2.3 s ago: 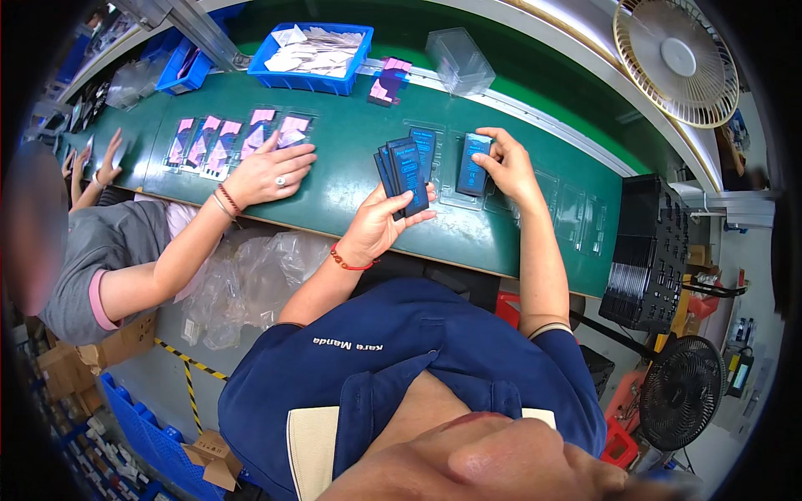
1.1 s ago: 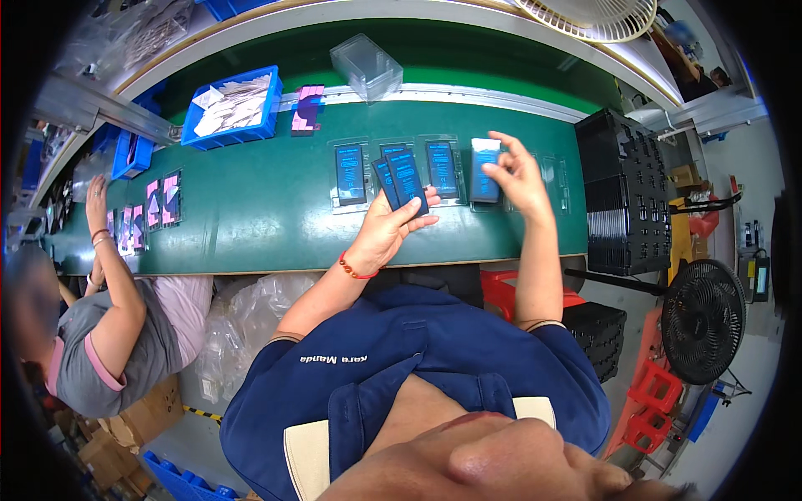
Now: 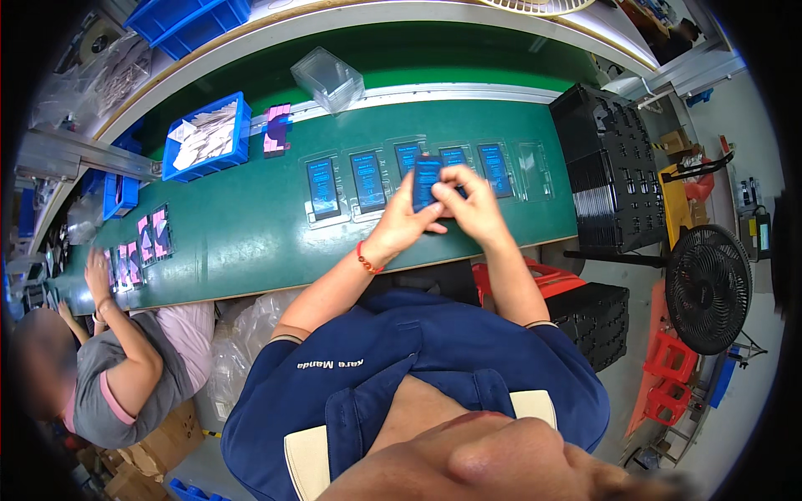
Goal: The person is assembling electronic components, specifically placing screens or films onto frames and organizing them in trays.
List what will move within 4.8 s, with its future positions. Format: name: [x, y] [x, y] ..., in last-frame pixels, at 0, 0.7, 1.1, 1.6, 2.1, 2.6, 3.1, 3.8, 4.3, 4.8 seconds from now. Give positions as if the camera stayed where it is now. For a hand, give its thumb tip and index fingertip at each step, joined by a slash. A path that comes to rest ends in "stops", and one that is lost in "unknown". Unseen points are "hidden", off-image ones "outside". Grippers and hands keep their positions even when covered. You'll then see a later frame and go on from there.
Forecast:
black battery with blue label: [427, 183] [524, 162] [502, 167] [502, 169] [494, 175] stops
bunch of white triangular picks: hidden hidden [184, 136] [184, 138] [279, 172] [271, 213] [282, 219] [285, 219] [290, 215] [352, 197]
left hand: [441, 204]/[425, 161] [205, 148]/[195, 138] [198, 145]/[200, 140] [186, 131]/[186, 130] [263, 180]/[265, 177] [269, 216]/[269, 202] [268, 226]/[272, 213] [276, 224]/[281, 211] [287, 215]/[291, 200] [356, 199]/[354, 186]
right hand: [441, 185]/[449, 180] [528, 168]/[538, 150] [508, 170]/[517, 150] [509, 168]/[520, 149] [304, 170]/[298, 154] [289, 189]/[286, 181] [295, 198]/[287, 189] [296, 203]/[287, 193] [357, 208]/[349, 202] [373, 207]/[378, 189]

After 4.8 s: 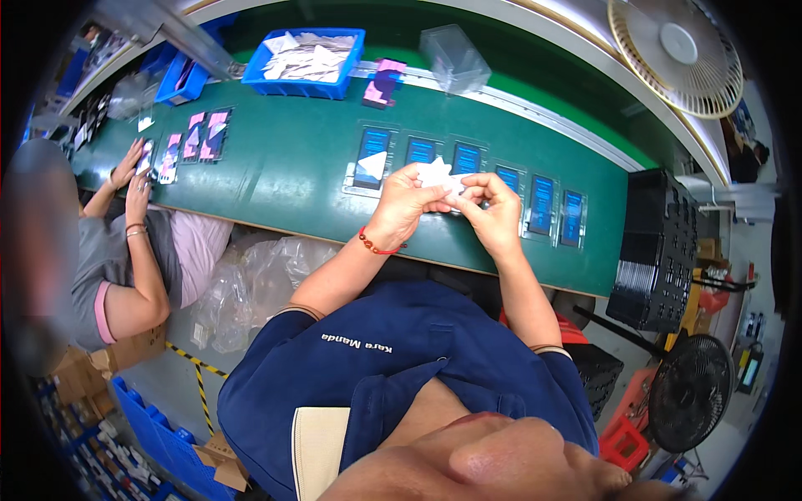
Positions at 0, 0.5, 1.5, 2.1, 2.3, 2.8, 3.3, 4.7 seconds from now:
bunch of white triangular picks: [437, 179] [456, 183] [460, 180] [313, 50] hidden hidden hidden hidden
stack of pink adhesive sheets: [385, 83] [385, 83] [385, 83] [385, 83] [387, 76] [391, 62] [383, 147] [318, 158]
left hand: [441, 183]/[443, 169] [465, 184]/[462, 174] [457, 175]/[459, 165] [348, 50]/[332, 42] [389, 72]/[385, 65] [384, 69]/[376, 43] [381, 135]/[379, 115] [313, 146]/[309, 131]
right hand: [454, 197]/[465, 182] [497, 199]/[508, 184] [505, 207]/[508, 191] [572, 218]/[579, 210] [565, 210]/[581, 201] [567, 208]/[586, 199] [406, 122]/[406, 113] [378, 172]/[369, 137]

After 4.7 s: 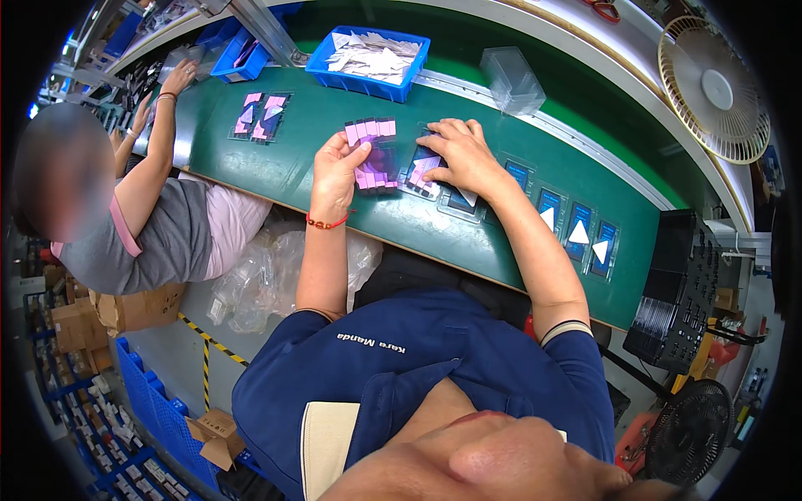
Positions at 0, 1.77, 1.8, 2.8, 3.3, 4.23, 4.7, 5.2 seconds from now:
stack of pink adhesive sheets: [373, 155] [403, 193] [403, 193] [395, 189] [441, 192] [464, 184] [545, 221] [548, 214]
pink adhesive sheet: [422, 172] [424, 152] [425, 152] [423, 160] stops
left hand: [369, 144]/[366, 129] [404, 183]/[405, 170] [403, 183]/[405, 170] [395, 178]/[396, 167] [440, 181]/[443, 167] [468, 179]/[464, 167] [515, 219]/[516, 200] [534, 266]/[547, 242]
right hand: [427, 178]/[423, 143] [439, 135]/[447, 128] [440, 134]/[447, 128] [471, 166]/[477, 142] [468, 169]/[469, 157] [519, 169]/[526, 158] [549, 206]/[555, 205] [550, 205]/[564, 206]

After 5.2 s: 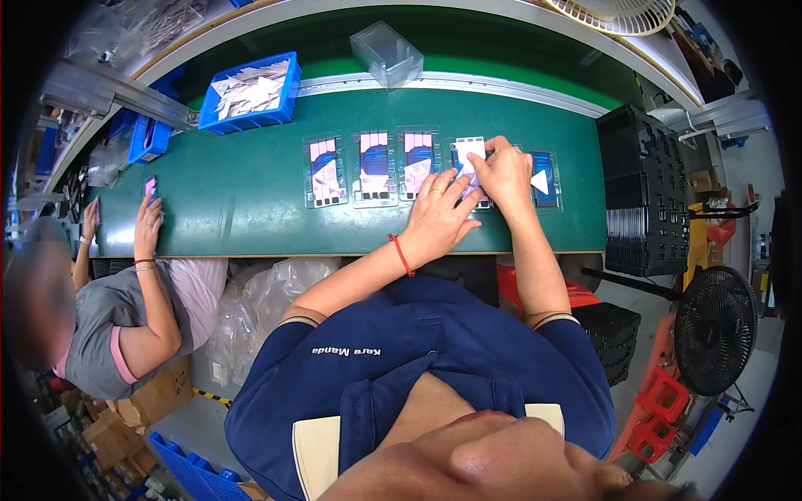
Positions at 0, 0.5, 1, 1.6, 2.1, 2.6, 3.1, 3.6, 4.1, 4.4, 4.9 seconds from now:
black battery with blue label: [325, 172] [325, 172] [284, 182] [200, 206] [181, 211] stops
black battery with blue label: [373, 165] [373, 165] [325, 175] [226, 194] [202, 203] stops
black battery with blue label: [419, 163] [419, 163] [367, 164] [257, 176] [227, 187] stops
black battery with blue label: [469, 169] [468, 169] [416, 167] [296, 169] [261, 187] stops
black battery with blue label: [505, 169] [505, 169] [459, 170] [328, 171] [293, 178] stops
black battery with blue label: [543, 179] [540, 179] [498, 174] [375, 169] [341, 177] [334, 180] stops
stack of pink adhesive sheets: [471, 167] [468, 165] [419, 166] [300, 168] [261, 187] stops
pink adhesive sheet: [325, 172] [325, 172] [283, 182] [200, 206] [181, 211] stops
pink adhesive sheet: [373, 165] [373, 165] [326, 174] [228, 193] [202, 203] stops
pink adhesive sheet: [419, 163] [419, 163] [369, 164] [259, 175] [227, 187] stops
left hand: [475, 223]/[478, 194] [478, 217]/[492, 196] [419, 210]/[439, 195] [315, 210]/[319, 188] [157, 145]/[147, 134] [153, 138]/[153, 130] [173, 170]/[169, 163] [187, 131]/[180, 126] [148, 139]/[148, 139] [137, 141]/[137, 139] [134, 190]/[121, 188]
right hand: [470, 157]/[486, 153] [555, 171]/[565, 182] [513, 168]/[524, 176] [403, 157]/[416, 156] [388, 156]/[395, 152] [390, 159]/[398, 155] [318, 142]/[319, 138] [315, 140]/[313, 130] [317, 154]/[313, 139] [321, 158]/[317, 144] [313, 159]/[316, 140]

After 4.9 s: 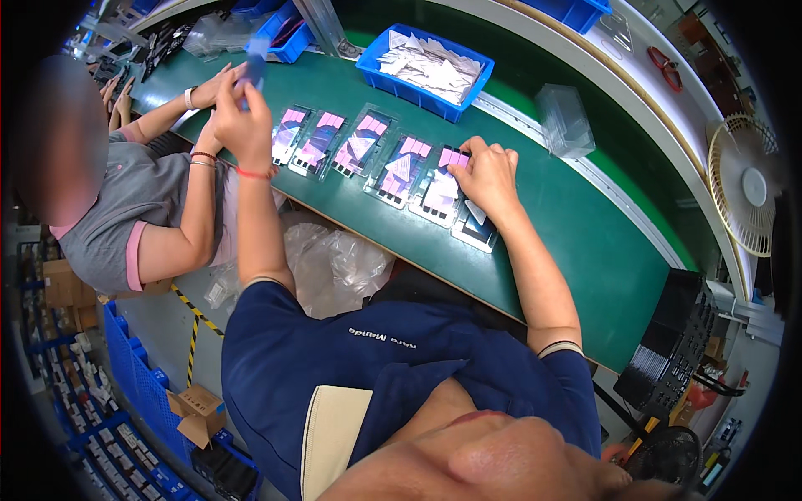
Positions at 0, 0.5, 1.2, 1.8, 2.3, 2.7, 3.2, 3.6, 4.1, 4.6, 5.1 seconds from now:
black battery with blue label: [476, 220] [476, 220] [476, 220] [482, 203] [464, 195] [419, 165] hidden hidden hidden hidden hidden
pink adhesive sheet: [253, 65] [464, 183] [499, 211] [482, 199] [463, 193] [418, 163] hidden hidden hidden hidden hidden
black plastic tray: [687, 344] [687, 344] [687, 344] [687, 344] [687, 344] [687, 344] [687, 344] [687, 361] [559, 468] [561, 451] [595, 451]
left hand: [244, 83]/[230, 72] [446, 209]/[452, 195] [485, 246]/[499, 237] [500, 256]/[498, 235] [475, 236]/[476, 233] [426, 205]/[425, 197] [385, 171]/[379, 171] [531, 242]/[533, 233] [529, 235]/[531, 227] [522, 228]/[524, 221] [560, 238]/[559, 234]
right hand: [450, 169]/[463, 152] [486, 165]/[482, 173] [503, 188]/[512, 171] [502, 176]/[515, 169] [493, 183]/[500, 180] [461, 180]/[472, 171] [644, 270]/[655, 272] [670, 348]/[684, 346] [582, 436]/[580, 445] [581, 418]/[577, 430] [609, 189]/[637, 171]

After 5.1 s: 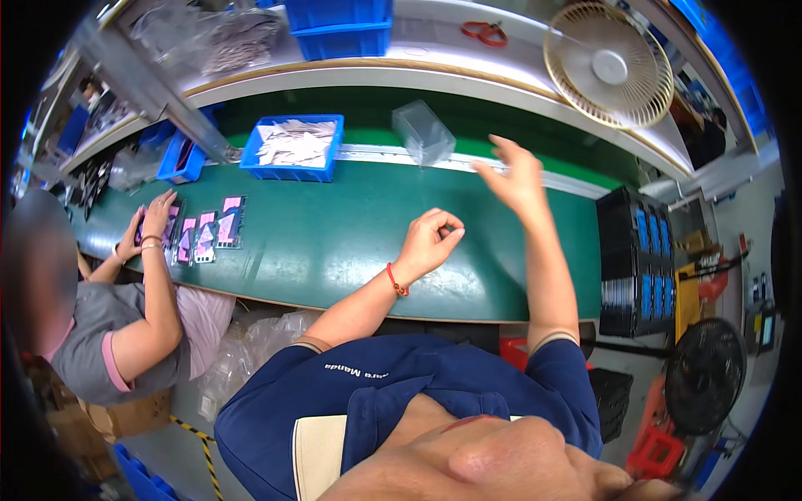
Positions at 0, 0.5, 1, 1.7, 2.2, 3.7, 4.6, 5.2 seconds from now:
clear plastic blister tray: hidden [440, 121] [474, 227] [500, 232] [524, 245] [575, 257] stops
clear plastic blister tray: hidden hidden hidden [474, 231] [474, 231] [474, 231] [452, 238] [395, 231]
left hand: [459, 233]/[458, 230] [435, 214]/[434, 213] [470, 220]/[467, 226] [488, 251]/[491, 249] [509, 249]/[512, 252] [481, 237]/[480, 218] [431, 233]/[431, 240] [378, 227]/[373, 230]
right hand: [481, 167]/[503, 138] [439, 147]/[462, 111] [472, 240]/[485, 211] [487, 260]/[516, 220] [517, 260]/[526, 231] [515, 245]/[543, 229] [437, 251]/[461, 212] [418, 198]/[447, 173]

